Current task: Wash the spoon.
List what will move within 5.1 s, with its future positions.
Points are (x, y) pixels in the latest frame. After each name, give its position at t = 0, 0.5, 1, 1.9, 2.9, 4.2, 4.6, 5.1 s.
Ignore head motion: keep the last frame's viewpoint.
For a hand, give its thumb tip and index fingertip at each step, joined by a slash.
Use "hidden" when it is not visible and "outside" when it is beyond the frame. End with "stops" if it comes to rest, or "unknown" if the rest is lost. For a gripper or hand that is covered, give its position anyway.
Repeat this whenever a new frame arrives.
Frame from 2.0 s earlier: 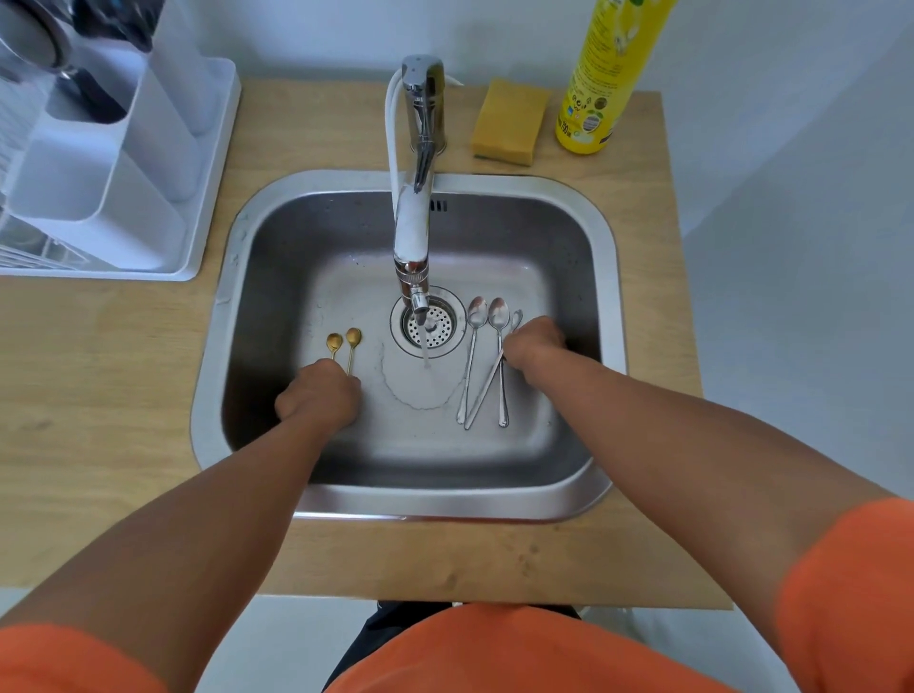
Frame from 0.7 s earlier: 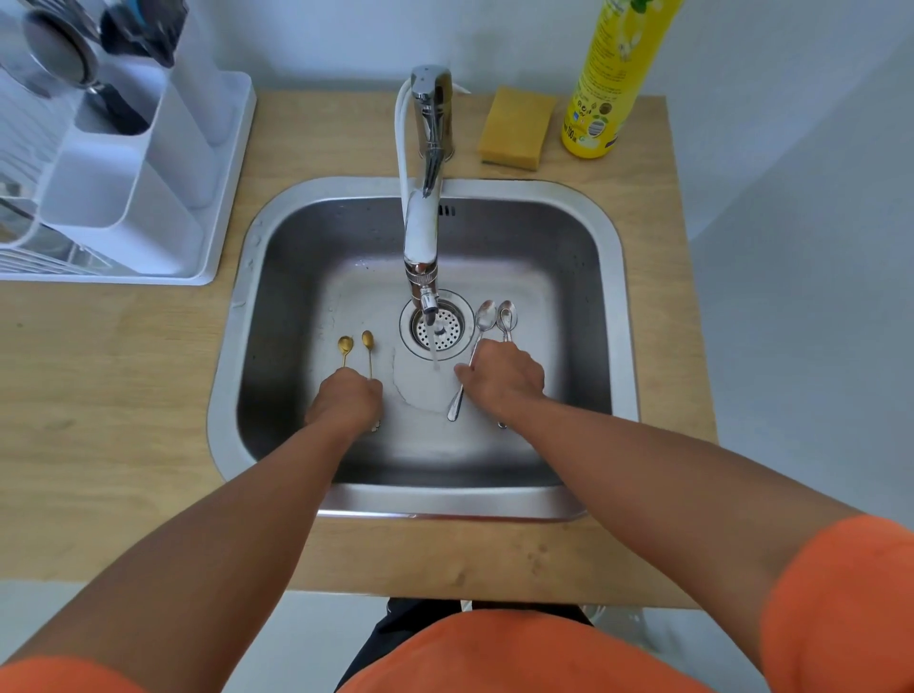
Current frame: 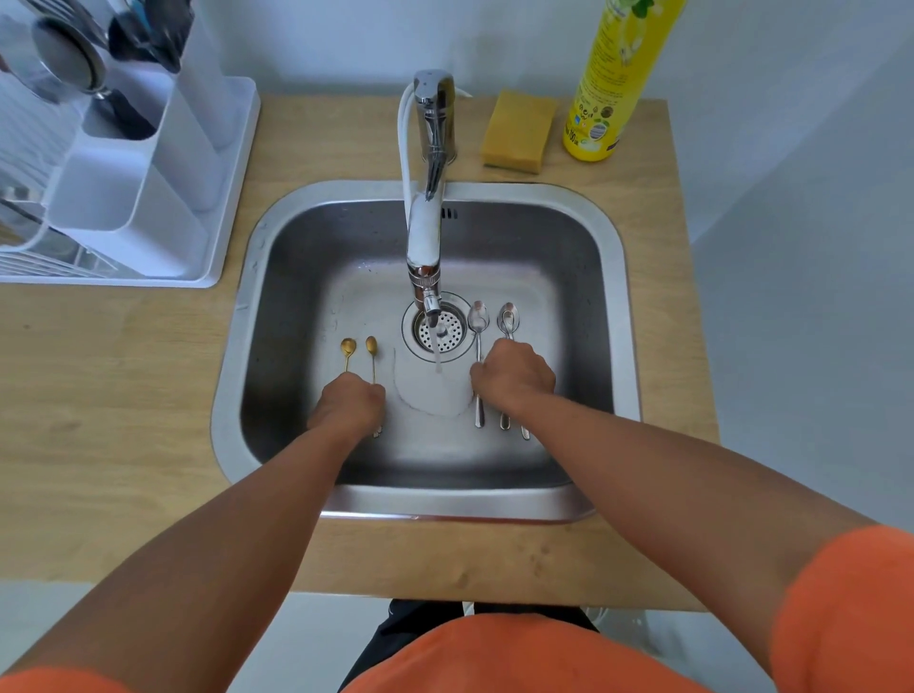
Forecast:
silver teaspoon: (478, 361) (480, 334) stops
gold flower-handled spoon: (374, 383) (378, 381) (377, 383) (401, 370) (447, 389) (456, 386) stops
left hand: (368, 387)/(370, 406) (371, 387)/(373, 404) (370, 390)/(373, 407) (395, 377)/(394, 398) (434, 334)/(437, 349) (436, 324)/(441, 340) (424, 339)/(443, 332) (427, 324)/(442, 323)
right hand: (483, 367)/(495, 372) (516, 353)/(524, 360) (514, 354)/(516, 357) (473, 330)/(473, 352) (436, 371)/(438, 378) (443, 367)/(444, 379) (444, 363)/(442, 381) (442, 354)/(436, 368)

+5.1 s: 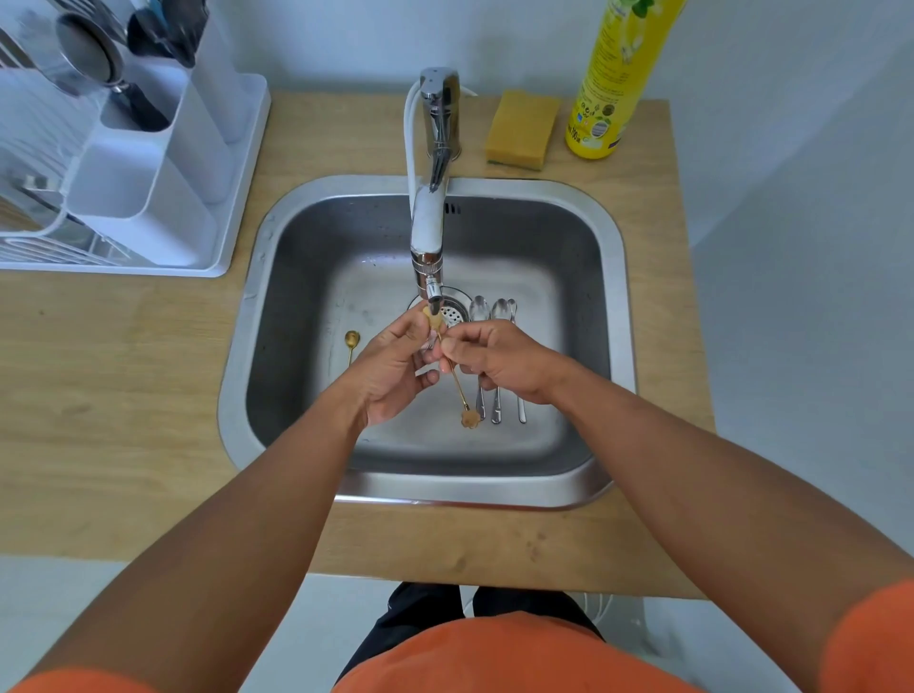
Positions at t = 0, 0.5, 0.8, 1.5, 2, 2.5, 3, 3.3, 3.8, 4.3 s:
gold flower-handled spoon: (453, 370) (444, 370) (441, 371) (451, 376) (447, 378) (434, 373) (432, 351) (433, 344) (437, 342) (488, 344)
left hand: (429, 315)/(444, 314) (430, 310)/(434, 312) (425, 300)/(435, 321) (432, 302)/(445, 319) (429, 315)/(461, 326) (428, 328)/(430, 340) (426, 346)/(440, 360) (430, 342)/(442, 356) (437, 347)/(438, 360) (376, 352)/(389, 361)
right hand: (443, 345)/(437, 358) (442, 340)/(435, 357) (438, 340)/(429, 357) (445, 347)/(434, 358) (441, 348)/(430, 363) (440, 348)/(438, 362) (438, 326)/(429, 334) (440, 316)/(432, 327) (435, 328)/(437, 335) (495, 330)/(485, 349)

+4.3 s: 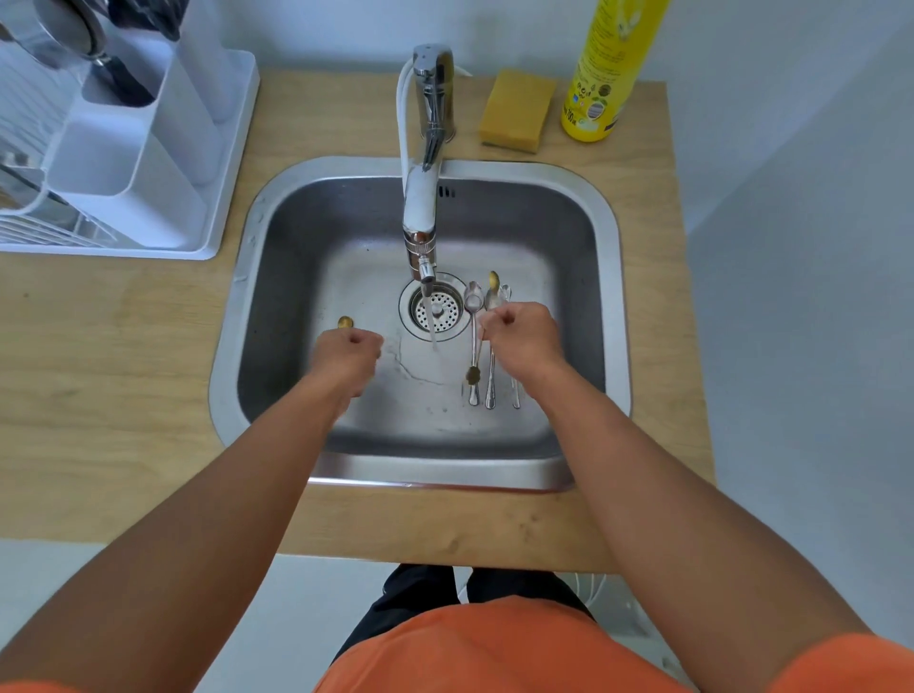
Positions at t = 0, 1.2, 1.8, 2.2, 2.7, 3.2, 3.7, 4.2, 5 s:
gold flower-handled spoon: (483, 327) (518, 339) stops
gold flower-handled spoon: (346, 324) (368, 370) (436, 358) (443, 364) (445, 361) (450, 365) (452, 363) (451, 365) (459, 347)
left hand: (370, 336)/(383, 345) (367, 362)/(358, 377) (440, 347)/(437, 369) (424, 322)/(428, 327) (430, 300)/(434, 315) (439, 303)/(445, 312) (427, 293)/(441, 313) (429, 297)/(440, 313) (428, 308)/(433, 308)
right hand: (489, 315)/(480, 333) (531, 336)/(529, 342) (432, 331)/(435, 341) (435, 338)/(434, 347) (441, 334)/(440, 348) (449, 338)/(442, 350) (446, 336)/(440, 350) (441, 334)/(434, 347) (452, 328)/(444, 343)

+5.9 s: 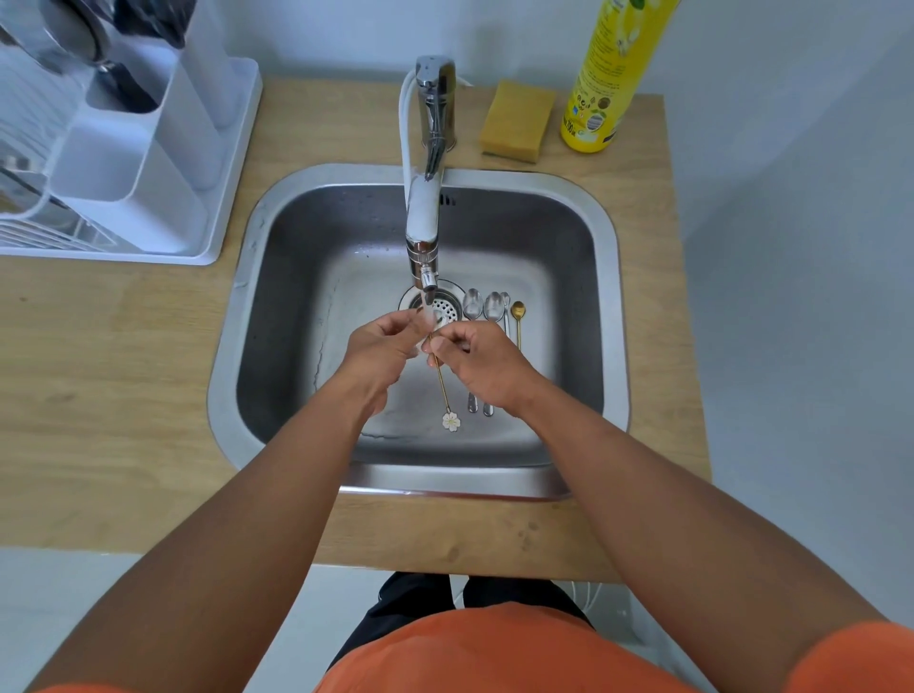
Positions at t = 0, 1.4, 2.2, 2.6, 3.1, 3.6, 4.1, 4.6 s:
gold flower-handled spoon: (440, 376) (425, 346) (441, 343) (482, 335) (528, 354) (529, 350) (528, 347) (526, 340)
left hand: (434, 303)/(430, 317) (420, 359)/(429, 372) (442, 352)/(444, 364) (441, 365)/(451, 374) (421, 374)/(423, 383) (409, 376)/(409, 390) (405, 379)/(403, 399) (381, 346)/(373, 361)
right hand: (436, 340)/(431, 358) (431, 321)/(425, 332) (436, 332)/(434, 335) (485, 321)/(478, 334) (525, 348)/(524, 350) (539, 354)/(539, 349) (536, 360)/(540, 348) (515, 381)/(517, 370)

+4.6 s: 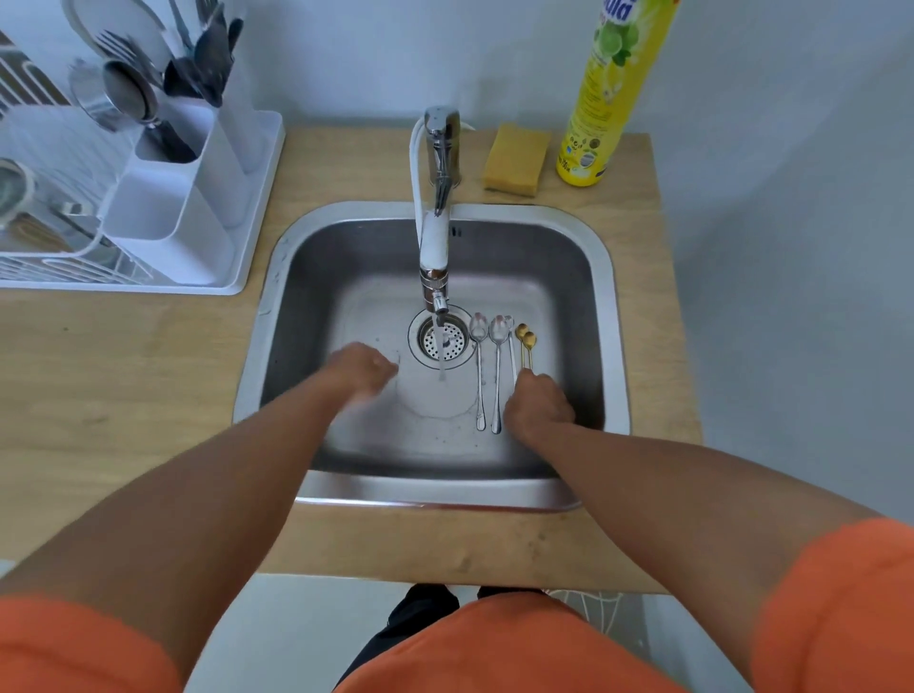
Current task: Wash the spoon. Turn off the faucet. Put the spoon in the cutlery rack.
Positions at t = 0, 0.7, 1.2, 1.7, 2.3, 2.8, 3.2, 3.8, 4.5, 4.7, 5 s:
silver teaspoon: (480, 372) (480, 372) (480, 372) (480, 372) (480, 372) (481, 379) (443, 390) (282, 259) (32, 131) (10, 123) (125, 214)
silver teaspoon: (497, 373) (497, 373) (497, 373) (497, 373) (497, 373) (497, 373) (493, 374) (444, 405) (311, 280) (269, 207) (142, 55)
left hand: (393, 368)/(385, 383) (413, 132)/(450, 128) (389, 149)/(400, 141) (407, 322)/(413, 333) (470, 365)/(466, 384) (484, 370)/(470, 380) (443, 364)/(430, 371) (282, 258)/(272, 257) (31, 127)/(18, 135) (18, 131)/(1, 134) (133, 224)/(127, 230)
right hand: (521, 400)/(523, 389) (529, 413)/(524, 404) (520, 399)/(521, 399) (513, 391)/(516, 395) (510, 375)/(514, 381) (509, 360)/(514, 369) (495, 371)/(502, 371) (435, 412)/(448, 413) (290, 287)/(307, 290) (240, 219)/(258, 226) (102, 72)/(118, 86)

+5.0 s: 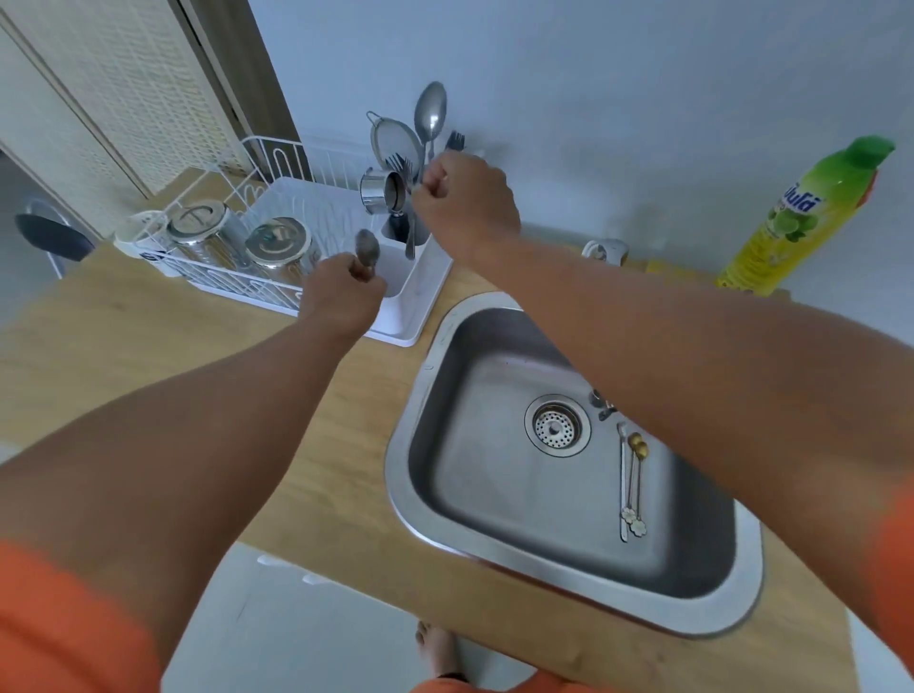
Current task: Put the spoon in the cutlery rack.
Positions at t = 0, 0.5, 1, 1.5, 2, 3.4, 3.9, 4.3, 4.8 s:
silver teaspoon: (371, 273) (379, 292) stops
silver teaspoon: (421, 171) (394, 255) (401, 249) stops
slender silver spoon: (623, 481) (623, 481) (623, 481) (623, 481) (623, 481) (558, 472) (490, 405) (395, 316) (304, 204)
gold flower-handled spoon: (631, 479) (631, 479) (631, 479) (631, 479) (631, 479) (626, 478) (542, 462) (489, 428) (452, 259)
left hand: (376, 281)/(370, 285) (365, 288)/(358, 299) (450, 334)/(446, 354) (559, 421)/(547, 436) (614, 461)/(605, 474) (554, 444)/(548, 452) (483, 386)/(483, 394) (378, 295)/(371, 301) (286, 190)/(281, 193)
right hand: (424, 189)/(429, 198) (406, 262)/(397, 275) (498, 444)/(491, 447) (632, 492)/(636, 497) (654, 485)/(655, 483) (630, 480)/(636, 485) (544, 479)/(547, 483) (490, 441)/(495, 445) (449, 271)/(459, 280)

